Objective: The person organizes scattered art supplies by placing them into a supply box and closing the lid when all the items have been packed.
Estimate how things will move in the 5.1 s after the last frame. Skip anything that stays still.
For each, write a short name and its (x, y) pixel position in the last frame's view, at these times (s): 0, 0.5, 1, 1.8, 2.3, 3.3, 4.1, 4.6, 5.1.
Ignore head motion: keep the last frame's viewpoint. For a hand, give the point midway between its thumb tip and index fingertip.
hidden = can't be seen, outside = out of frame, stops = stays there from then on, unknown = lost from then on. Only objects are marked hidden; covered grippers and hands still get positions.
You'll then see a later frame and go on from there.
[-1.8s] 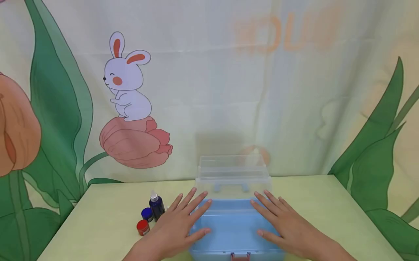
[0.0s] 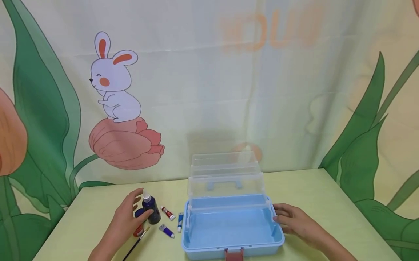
dark blue squeeze bottle with white nozzle: (151, 209) (151, 209) (151, 211) (158, 203) (162, 197) (185, 190) (215, 201) (222, 207) (228, 214)
left hand: (151, 192) (156, 194) (156, 195) (161, 186) (167, 181) (190, 181) (218, 196) (223, 202) (226, 211)

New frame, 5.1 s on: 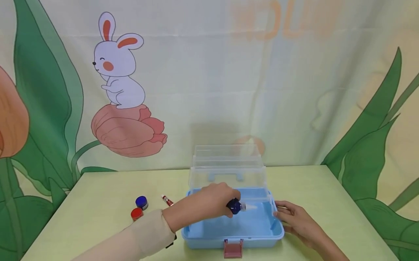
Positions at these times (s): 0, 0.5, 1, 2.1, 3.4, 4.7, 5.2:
dark blue squeeze bottle with white nozzle: (229, 206) (232, 209) (226, 217) (229, 220) (229, 223) stops
left hand: (228, 203) (233, 205) (232, 209) (233, 214) (160, 194) (147, 205) (148, 203)

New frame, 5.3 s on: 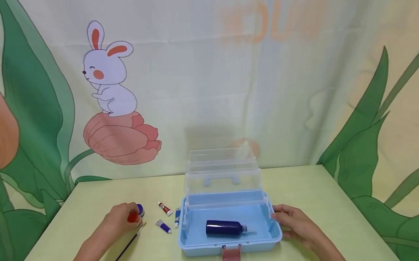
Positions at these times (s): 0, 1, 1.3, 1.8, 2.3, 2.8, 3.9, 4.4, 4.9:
small red paint jar: (134, 217) (120, 202) (105, 193) (136, 181) (169, 164) (187, 156) (196, 152) (201, 153) (201, 153)
left hand: (144, 209) (131, 197) (118, 189) (145, 179) (173, 164) (187, 157) (194, 149) (199, 150) (200, 150)

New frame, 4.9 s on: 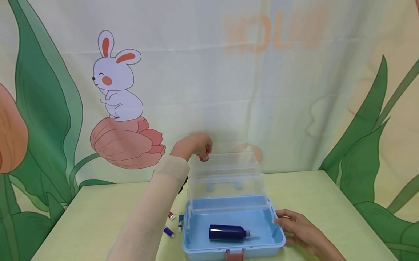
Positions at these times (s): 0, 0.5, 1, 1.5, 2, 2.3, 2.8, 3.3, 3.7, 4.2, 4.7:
small blue paint jar: (141, 215) (141, 215) (141, 215) (141, 215) (141, 215) (142, 213) (143, 212) (144, 211) (144, 210) (148, 204) (158, 201)
left hand: (203, 154) (206, 151) (195, 155) (165, 183) (152, 201) (151, 206) (150, 207) (150, 206) (151, 204) (156, 200) (164, 197)

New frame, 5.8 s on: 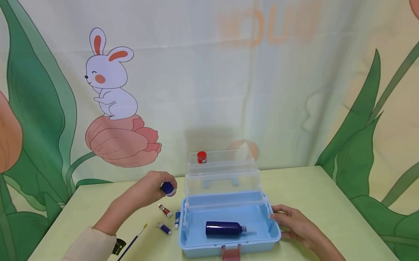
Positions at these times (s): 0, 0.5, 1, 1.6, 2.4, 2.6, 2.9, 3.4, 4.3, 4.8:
small blue paint jar: (168, 189) (175, 180) (181, 173) (187, 167) (205, 154) (208, 153) (213, 152) (220, 148) (217, 150) (217, 155)
left hand: (169, 185) (180, 179) (184, 172) (189, 166) (204, 155) (206, 153) (211, 151) (217, 148) stops

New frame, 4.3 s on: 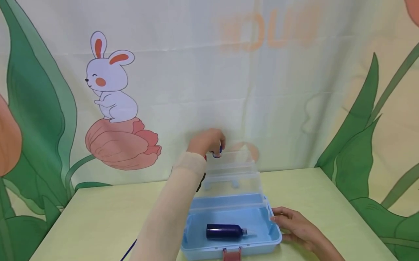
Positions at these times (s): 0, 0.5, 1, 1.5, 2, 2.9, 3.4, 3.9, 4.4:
thin paintbrush with dark handle: (130, 248) (130, 248) (130, 248) (130, 248) (130, 247) (134, 248) (130, 244) (137, 229) (150, 213)
left hand: (216, 151) (216, 149) (199, 152) (155, 201) (138, 237) (143, 237) (141, 233) (147, 217) (159, 203)

